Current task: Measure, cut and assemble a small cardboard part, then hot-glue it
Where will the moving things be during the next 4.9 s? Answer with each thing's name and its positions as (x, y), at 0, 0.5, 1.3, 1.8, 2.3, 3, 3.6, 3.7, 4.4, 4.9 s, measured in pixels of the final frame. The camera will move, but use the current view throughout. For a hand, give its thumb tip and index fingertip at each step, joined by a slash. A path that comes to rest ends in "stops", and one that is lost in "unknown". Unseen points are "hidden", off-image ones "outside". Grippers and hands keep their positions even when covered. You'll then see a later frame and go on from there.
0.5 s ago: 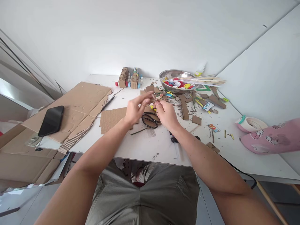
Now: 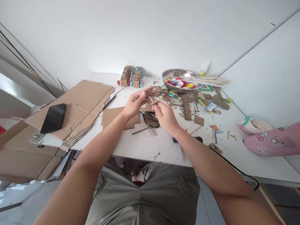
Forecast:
small cardboard piece: (149, 92) (150, 92) (151, 92) (151, 92) (152, 92) (152, 93) (151, 93) (150, 93) (149, 96) (128, 108)
thin wooden stick: (154, 103) (154, 102) (156, 100) (156, 100) (158, 101) (159, 99) (158, 100) (157, 99) (156, 98) hidden
left hand: (146, 90)/(153, 90) (147, 91)/(154, 93) (153, 98)/(158, 89) (155, 102)/(158, 90) (156, 103)/(160, 90) (156, 102)/(159, 88) (155, 102)/(157, 88) (155, 101)/(156, 88) (156, 102)/(155, 86) (130, 112)/(130, 102)
right hand: (148, 103)/(153, 110) (150, 104)/(153, 110) (149, 99)/(154, 109) (152, 103)/(151, 104) (150, 99)/(154, 110) (151, 96)/(157, 109) (151, 99)/(154, 108) (151, 101)/(154, 108) (155, 102)/(155, 108) (144, 110)/(140, 107)

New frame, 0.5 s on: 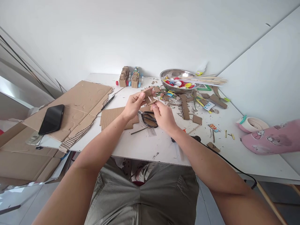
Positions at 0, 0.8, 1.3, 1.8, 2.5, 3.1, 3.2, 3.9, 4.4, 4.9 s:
small cardboard piece: (148, 92) (150, 92) (149, 93) (151, 93) (150, 93) (149, 93) (148, 93) (147, 96) (127, 109) (124, 112)
left hand: (145, 91)/(153, 93) (151, 98)/(156, 89) (153, 102)/(156, 90) (155, 104)/(158, 90) (155, 102)/(157, 88) (153, 102)/(155, 88) (153, 101)/(154, 88) (154, 102)/(153, 86) (128, 112)/(129, 102) (125, 116)/(126, 111)
right hand: (149, 104)/(152, 110) (147, 99)/(153, 110) (150, 104)/(150, 105) (148, 99)/(152, 110) (149, 96)/(155, 109) (149, 99)/(153, 108) (149, 101)/(152, 108) (153, 102)/(154, 109) (143, 110)/(139, 107) (130, 112)/(124, 115)

